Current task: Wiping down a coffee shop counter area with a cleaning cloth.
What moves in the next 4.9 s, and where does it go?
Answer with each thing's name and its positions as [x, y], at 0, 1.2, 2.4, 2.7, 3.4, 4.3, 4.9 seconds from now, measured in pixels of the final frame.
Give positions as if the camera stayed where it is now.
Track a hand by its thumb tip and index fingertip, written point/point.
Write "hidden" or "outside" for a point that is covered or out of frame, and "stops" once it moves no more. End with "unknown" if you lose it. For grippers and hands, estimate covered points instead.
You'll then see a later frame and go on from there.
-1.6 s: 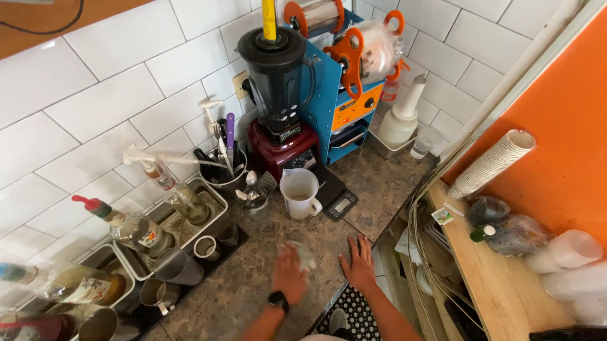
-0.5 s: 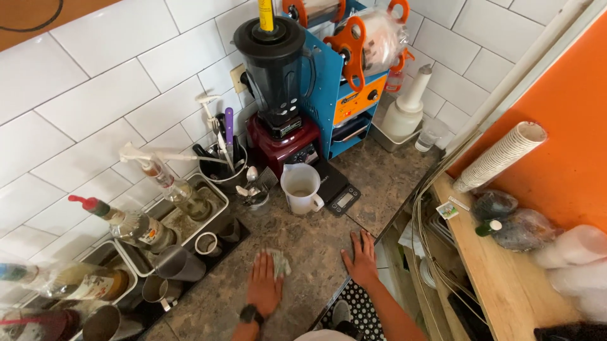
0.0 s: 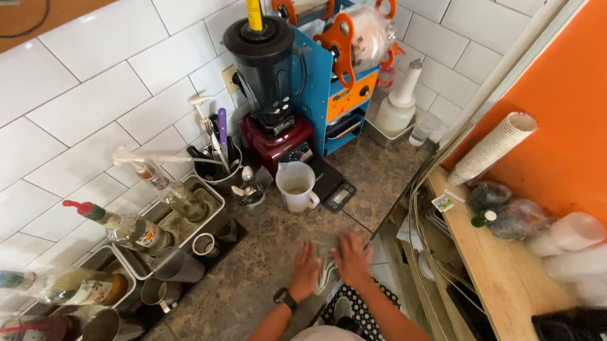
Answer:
pale green cleaning cloth: [322, 268] [378, 209] [362, 236] [381, 193] [384, 192] [357, 229] [365, 217]
left hand: [321, 261]/[313, 244] [296, 248]/[280, 227] [293, 235]/[275, 224] stops
right hand: [331, 253]/[339, 235] [364, 218]/[370, 198] [355, 247]/[347, 227] [367, 207]/[373, 189] [371, 202]/[377, 184] [351, 241]/[352, 219] [358, 226]/[360, 204]

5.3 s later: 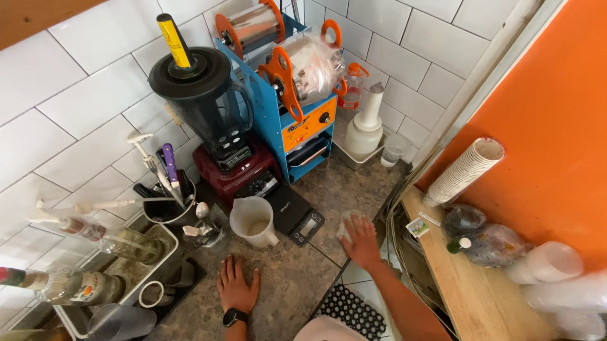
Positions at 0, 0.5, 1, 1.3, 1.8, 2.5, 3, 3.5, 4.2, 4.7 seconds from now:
pale green cleaning cloth: [350, 225] [325, 267] [310, 278] [351, 218] [346, 224] [346, 193] [345, 195] [348, 214] [343, 219] [351, 206]
left hand: [258, 270]/[240, 257] [257, 270]/[237, 256] [258, 269]/[239, 256] [257, 273]/[238, 260] [257, 269]/[238, 255] [253, 253]/[240, 241] [255, 251]/[241, 238] [263, 261]/[242, 242] [263, 247]/[236, 236] [309, 256]/[304, 233]
right hand: [339, 240]/[344, 219] [319, 280]/[318, 257] [308, 296]/[302, 275] [343, 233]/[345, 214] [337, 236]/[339, 216] [332, 202]/[341, 185] [333, 204]/[339, 188] [337, 221]/[342, 205] [333, 229]/[336, 212] [338, 214]/[344, 199]

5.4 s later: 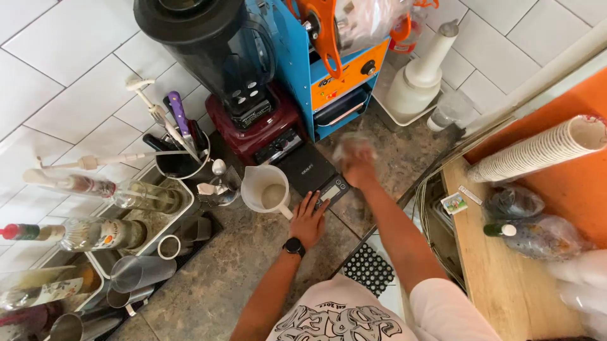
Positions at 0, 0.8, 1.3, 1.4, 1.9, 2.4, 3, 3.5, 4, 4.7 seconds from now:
pale green cleaning cloth: [353, 149] [372, 189] [388, 183] [381, 186] [367, 197] [367, 191] [359, 208] [373, 192] [382, 188] [330, 199]
left hand: [322, 215]/[330, 199] [323, 215]/[322, 193] [324, 215]/[324, 197] [324, 216]/[324, 197] [323, 216]/[325, 197] [323, 215]/[324, 195] [322, 216]/[323, 197] [323, 218]/[323, 198] [321, 219]/[321, 202] [327, 224]/[315, 192]
right hand: [342, 158]/[348, 144] [368, 203]/[363, 183] [375, 198]/[382, 175] [366, 201]/[375, 178] [357, 211]/[363, 186] [352, 205]/[363, 181] [350, 220]/[355, 195] [360, 203]/[369, 182] [370, 196]/[378, 182] [328, 214]/[325, 198]

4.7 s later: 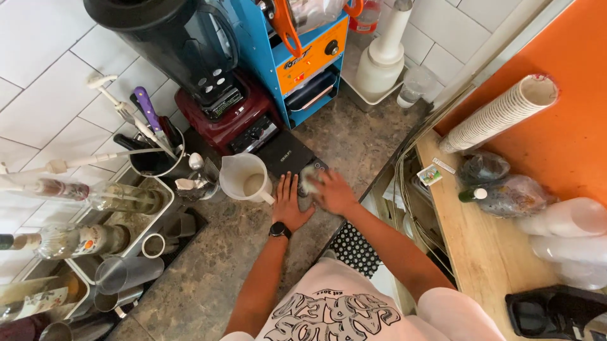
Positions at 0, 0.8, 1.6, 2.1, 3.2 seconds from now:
pale green cleaning cloth: [313, 181] [352, 167] [354, 169] [357, 159] [371, 181]
right hand: [313, 196]/[308, 179] [342, 174]/[345, 161] [344, 179]/[350, 157] [346, 171]/[351, 150] [356, 183]/[373, 180]

